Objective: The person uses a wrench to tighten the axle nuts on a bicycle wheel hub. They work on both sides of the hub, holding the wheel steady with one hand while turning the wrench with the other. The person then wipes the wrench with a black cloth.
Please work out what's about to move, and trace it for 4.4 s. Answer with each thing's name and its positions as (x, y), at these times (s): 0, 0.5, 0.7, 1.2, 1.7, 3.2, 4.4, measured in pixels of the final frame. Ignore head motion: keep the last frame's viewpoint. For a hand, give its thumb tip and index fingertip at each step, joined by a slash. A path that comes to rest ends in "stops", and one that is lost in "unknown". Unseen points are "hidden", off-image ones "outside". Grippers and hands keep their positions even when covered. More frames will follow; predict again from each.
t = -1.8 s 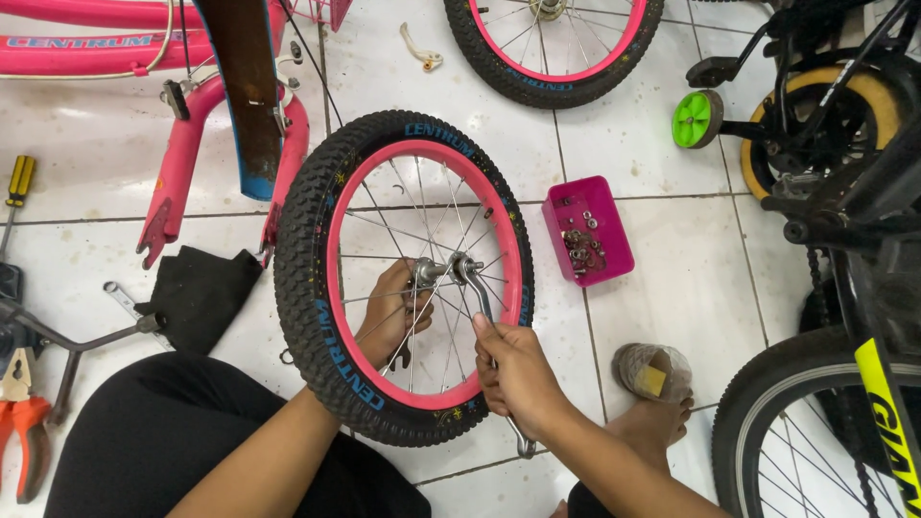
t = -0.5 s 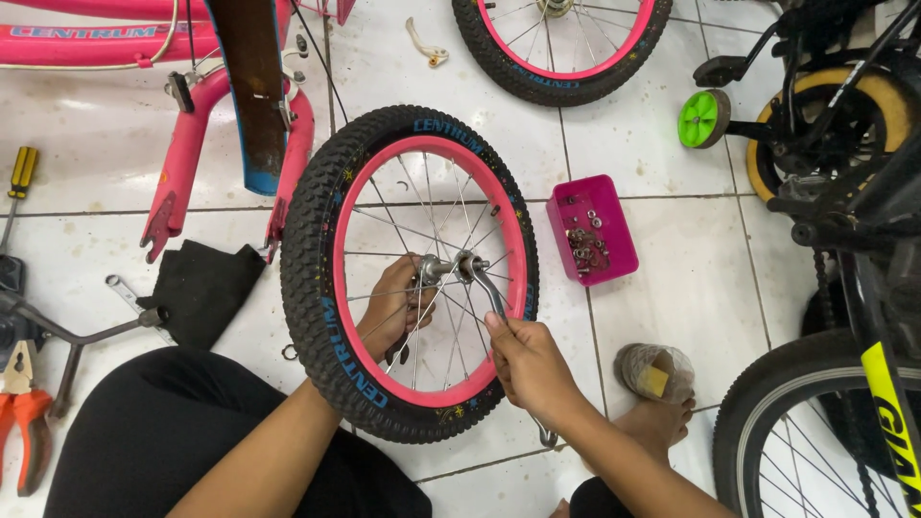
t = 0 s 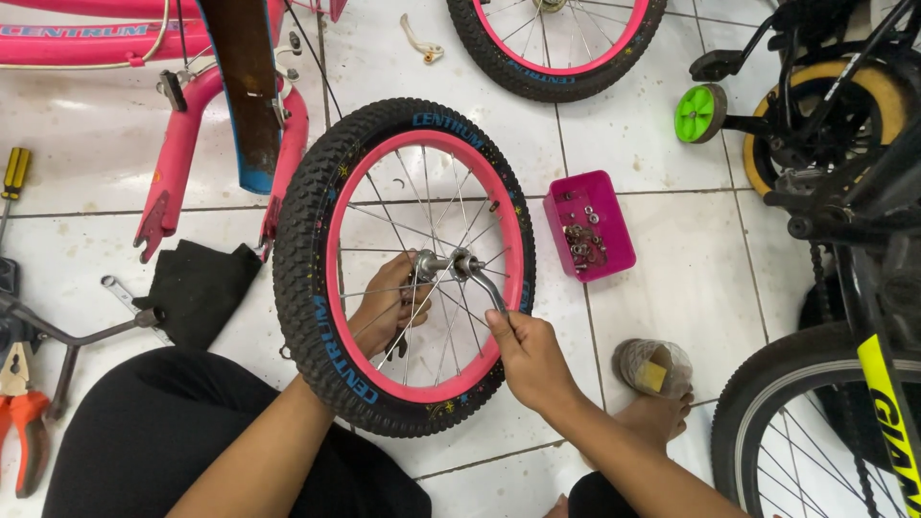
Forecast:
pink-rimmed bicycle wheel with black tire: (416, 269) (421, 283) (424, 283) (424, 283) (428, 284) (441, 288) (444, 282)
long silver ring wrench: (512, 341) (524, 314) (522, 324) (511, 342) (506, 329) (506, 287) (509, 290)
dark open-end wrench: (406, 309) (402, 324) (402, 325) (407, 325) (410, 327) (417, 325) (413, 316)
left hand: (419, 255)/(425, 269) (423, 269)/(429, 280) (425, 264)/(430, 282) (427, 267)/(434, 283) (430, 270)/(423, 285) (439, 273)/(443, 276) (439, 275)/(444, 266)
right hand: (496, 307)/(502, 352) (502, 310)/(526, 336) (508, 311)/(521, 348) (495, 324)/(519, 365) (493, 311)/(516, 354) (486, 279)/(487, 326) (494, 280)/(493, 332)

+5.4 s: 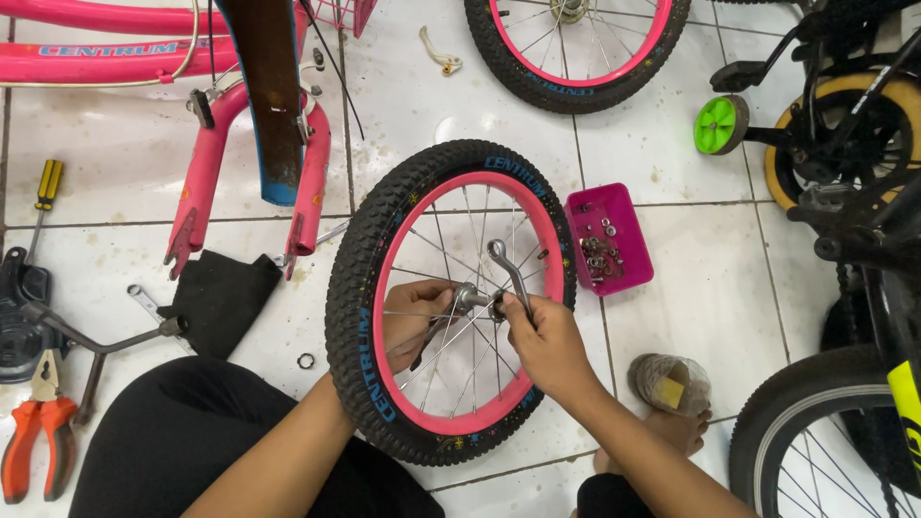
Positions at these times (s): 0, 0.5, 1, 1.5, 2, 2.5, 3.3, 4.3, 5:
long silver ring wrench: (527, 309) (569, 335) (560, 343) (542, 340) (544, 332) (539, 338) (541, 334) (550, 329) (545, 327)
left hand: (454, 290)/(461, 284) (447, 299)/(456, 297) (448, 298)/(460, 297) (446, 298)/(458, 298) (445, 297)/(452, 297) (446, 296)/(448, 303) (446, 294)/(451, 301) (442, 292)/(448, 294) (438, 281)/(443, 311)
right hand: (510, 298)/(510, 346) (554, 327)/(556, 360) (549, 330)/(558, 371) (528, 332)/(540, 365) (531, 325)/(539, 350) (526, 329)/(540, 364) (528, 328)/(545, 361) (535, 320)/(534, 344) (528, 318)/(528, 341)

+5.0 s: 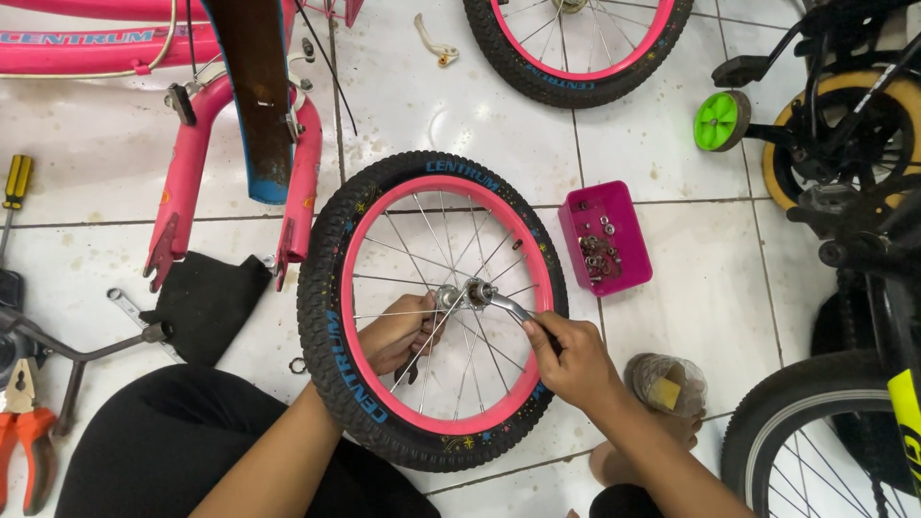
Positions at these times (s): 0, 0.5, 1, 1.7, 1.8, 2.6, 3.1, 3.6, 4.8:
long silver ring wrench: (545, 331) (538, 326) (539, 325) (538, 317) (535, 317) (532, 347) (540, 346) (536, 351) (534, 344)
left hand: (436, 282)/(441, 314) (429, 278)/(432, 314) (427, 279)/(428, 316) (426, 291)/(426, 321) (429, 300)/(425, 324) (413, 276)/(445, 333) (427, 285)/(433, 332) (429, 302)/(436, 323) (431, 300)/(429, 328)
right hand: (528, 322)/(528, 345) (520, 317)/(527, 339) (519, 316)/(530, 337) (516, 317)/(524, 323) (517, 317)/(517, 326) (515, 348)/(535, 370) (522, 343)/(537, 369) (520, 345)/(531, 371) (515, 341)/(528, 366)

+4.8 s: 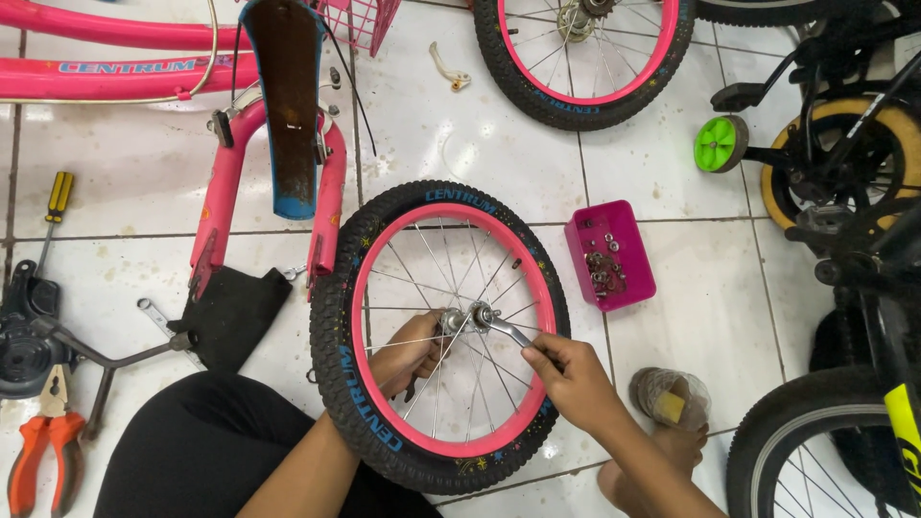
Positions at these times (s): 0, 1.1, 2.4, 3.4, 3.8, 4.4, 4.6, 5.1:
long silver ring wrench: (544, 354) (548, 349) (550, 344) (549, 336) (544, 327) (526, 333) (520, 333) (535, 323)
right hand: (525, 351)/(538, 375) (528, 347)/(545, 372) (529, 343)/(534, 361) (547, 314)/(548, 358) (534, 306)/(540, 344) (546, 328)/(511, 349) (545, 313)/(520, 335) (545, 307)/(539, 320)

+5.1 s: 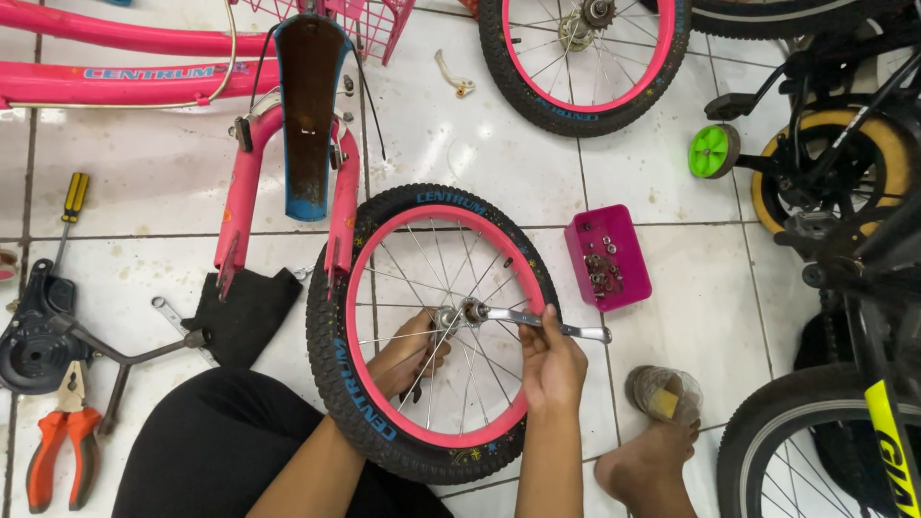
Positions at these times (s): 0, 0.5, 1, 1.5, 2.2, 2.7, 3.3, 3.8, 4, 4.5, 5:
long silver ring wrench: (540, 322) (548, 314) (544, 312) (546, 310) (547, 308) (549, 302) stops
right hand: (549, 307)/(543, 319) (556, 297)/(549, 312) (550, 292)/(543, 310) (550, 292)/(543, 308) (551, 290)/(546, 307) (557, 284)/(552, 301) stops

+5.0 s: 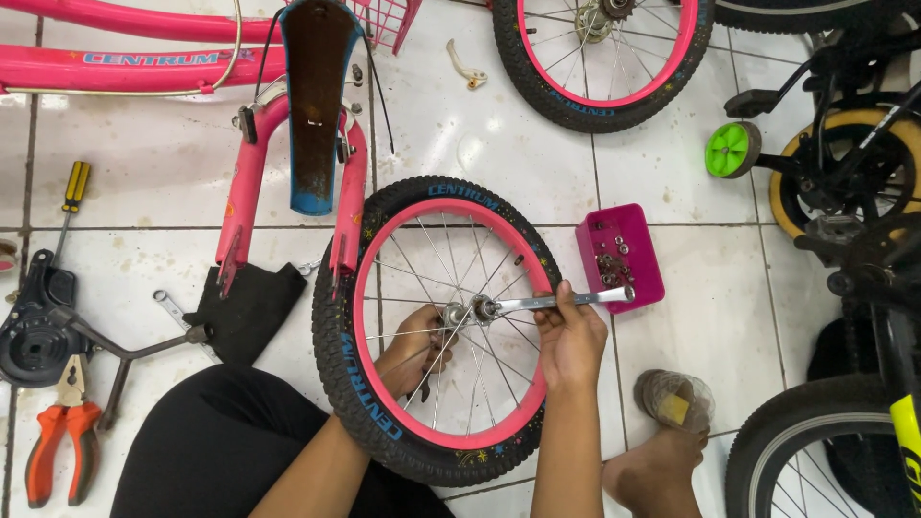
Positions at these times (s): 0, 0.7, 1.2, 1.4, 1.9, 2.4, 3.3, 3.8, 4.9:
long silver ring wrench: (560, 301) (556, 297) (553, 289) (551, 285) (550, 279) (548, 279) (541, 276) (537, 281) (549, 278)
dark open-end wrench: (430, 360) (432, 360) (435, 360) (436, 361) (442, 359) (443, 364) (439, 366) (436, 358) (452, 369)
left hand: (451, 305)/(437, 327) (449, 307)/(449, 323) (446, 305)/(450, 327) (452, 308)/(452, 331) (440, 300)/(450, 335) (455, 307)/(449, 332) (435, 303)/(456, 334) (439, 313)/(453, 323) (455, 314)/(467, 331)
right hand: (565, 282)/(559, 296) (582, 282)/(566, 291) (572, 262)/(562, 274) (570, 259)/(561, 271) (567, 250)/(560, 265) (520, 261)/(548, 263) (523, 252)/(545, 266) (528, 257)/(545, 268) (533, 255)/(554, 270)

